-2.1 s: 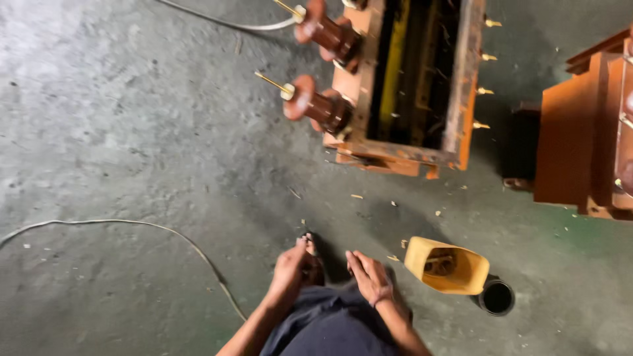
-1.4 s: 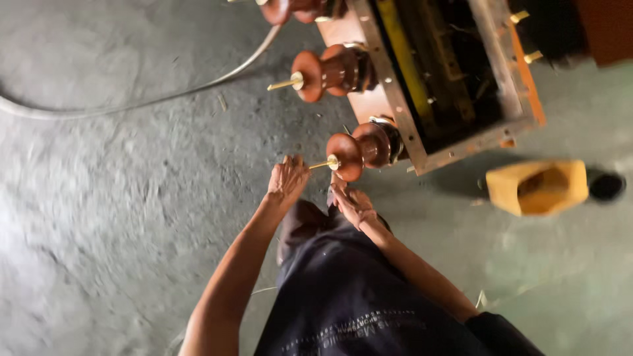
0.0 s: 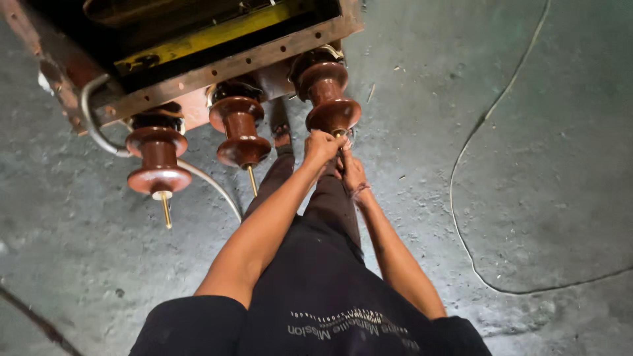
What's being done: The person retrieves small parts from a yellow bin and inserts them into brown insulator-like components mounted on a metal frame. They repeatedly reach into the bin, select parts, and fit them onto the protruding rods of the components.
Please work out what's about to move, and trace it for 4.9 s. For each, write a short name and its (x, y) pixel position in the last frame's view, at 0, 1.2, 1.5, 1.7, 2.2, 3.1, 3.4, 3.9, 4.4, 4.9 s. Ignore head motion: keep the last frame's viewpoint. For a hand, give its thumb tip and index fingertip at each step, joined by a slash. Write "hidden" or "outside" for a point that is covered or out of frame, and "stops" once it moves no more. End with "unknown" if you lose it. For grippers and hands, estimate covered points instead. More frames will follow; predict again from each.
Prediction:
small black rubber washer: hidden hidden (359, 172) (354, 157) (347, 151) (323, 127) stops
left hand: (350, 134)/(341, 144) (338, 148)/(333, 144) (337, 147)/(336, 143) (340, 149)/(341, 148) (339, 154)/(335, 148) (324, 146)/(333, 155) (281, 169)/(297, 179) (270, 154)/(281, 164) (262, 161)/(259, 158) (255, 164)/(256, 162)
right hand: (347, 138)/(341, 162) (361, 176)/(358, 183) (374, 164)/(363, 165) (378, 165)/(368, 160) (350, 149)/(343, 164) (331, 170)/(337, 155) (284, 198)/(285, 182) (270, 183)/(278, 181) (271, 180)/(277, 187) (286, 189)/(288, 191)

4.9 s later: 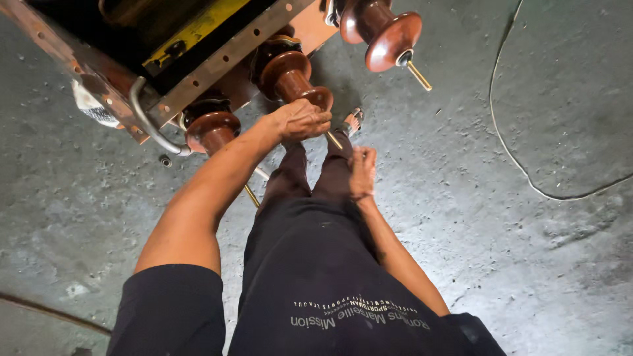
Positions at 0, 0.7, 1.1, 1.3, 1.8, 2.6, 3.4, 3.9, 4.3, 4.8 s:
small black rubber washer: hidden (339, 147) (324, 131) (322, 130) (312, 116) stops
left hand: (317, 129)/(317, 127) (320, 132)/(318, 129) (319, 132)/(315, 128) (332, 129)/(337, 145) (304, 112)/(320, 121) (250, 158)/(253, 164) (235, 156)/(235, 158) (248, 165)/(249, 158) (257, 165)/(255, 158) (258, 176)/(255, 170)
right hand: (355, 144)/(355, 147) (345, 143)/(341, 158) (330, 138)/(340, 143) (326, 141)/(338, 141) (328, 129)/(338, 124) (260, 170)/(275, 172) (238, 168)/(253, 179) (236, 166)/(241, 183) (258, 161)/(261, 180) (267, 181)/(279, 188)

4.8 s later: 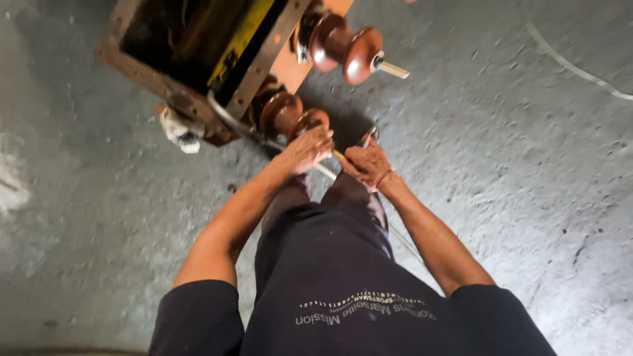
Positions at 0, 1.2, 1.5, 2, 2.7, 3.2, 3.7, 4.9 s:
small black rubber washer: hidden hidden (342, 159) (327, 154) (317, 150) (317, 147) (317, 147) hidden
left hand: (330, 157)/(326, 153) (322, 158)/(324, 153) (331, 160)/(330, 155) (332, 154)/(328, 150) (325, 145)/(339, 146) (300, 163)/(297, 165) (413, 5)/outside outside
right hand: (340, 160)/(353, 164) (338, 154)/(350, 156) (351, 167)/(350, 176) (340, 158)/(353, 161) (340, 163)/(347, 162) (401, 157)/(393, 156) (568, 80)/(561, 89) outside

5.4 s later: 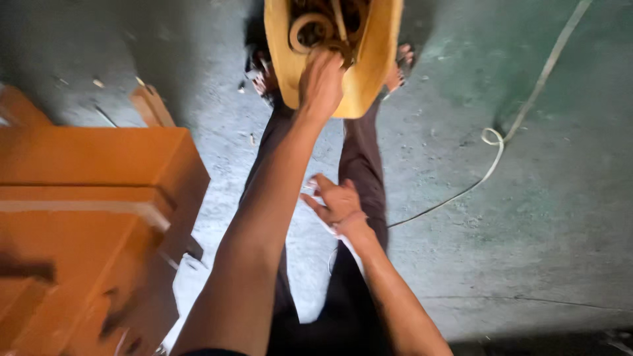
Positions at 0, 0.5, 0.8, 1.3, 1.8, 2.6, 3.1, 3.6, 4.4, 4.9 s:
brown ring gasket: hidden hidden hidden hidden hidden (348, 80) (335, 46) (335, 46) (344, 72) (345, 48)
right hand: (305, 198)/(313, 181) (289, 188)/(294, 175) (288, 170)/(296, 160) (306, 177)/(304, 158) (309, 179)/(312, 171) (297, 175)/(298, 157) (295, 167)/(303, 158) (302, 170)/(307, 158) (296, 162)/(305, 156) (307, 166)/(309, 157)

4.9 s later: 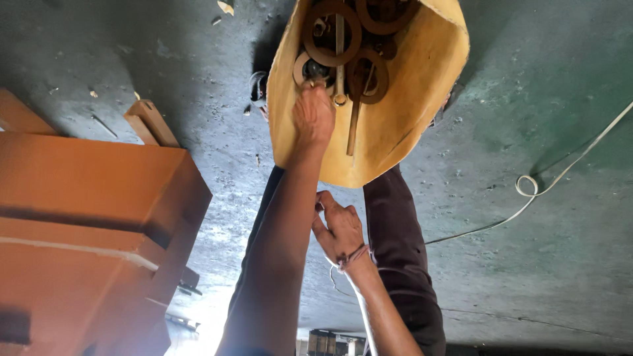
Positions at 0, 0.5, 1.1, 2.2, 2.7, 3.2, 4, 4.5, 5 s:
left hand: (321, 83)/(321, 78) (327, 80)/(325, 80) (365, 275)/(362, 295) unknown
right hand: (310, 216)/(314, 205) (300, 217)/(310, 207) (364, 289)/(368, 253) unknown

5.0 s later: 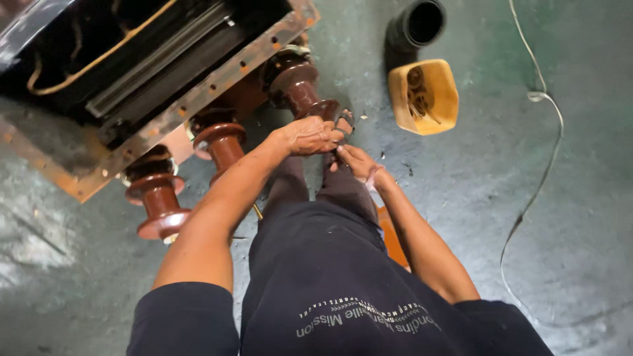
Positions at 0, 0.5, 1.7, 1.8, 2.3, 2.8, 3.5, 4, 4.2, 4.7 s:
small black rubber washer: (336, 150) (322, 132) (326, 138) stops
left hand: (332, 147)/(332, 140) (329, 133)/(338, 146) (258, 184)/(261, 177) (261, 181)/(263, 178) (265, 181)/(264, 182) (267, 185)/(264, 184) (272, 186)/(270, 184) stops
right hand: (335, 143)/(329, 157) (332, 151)/(339, 158) (278, 197)/(291, 200) (272, 195)/(287, 201) (270, 201)/(282, 204) (280, 191)/(290, 187) (282, 204)/(291, 205) (269, 197)/(285, 184) (255, 195)/(262, 190) (277, 191)/(286, 201)

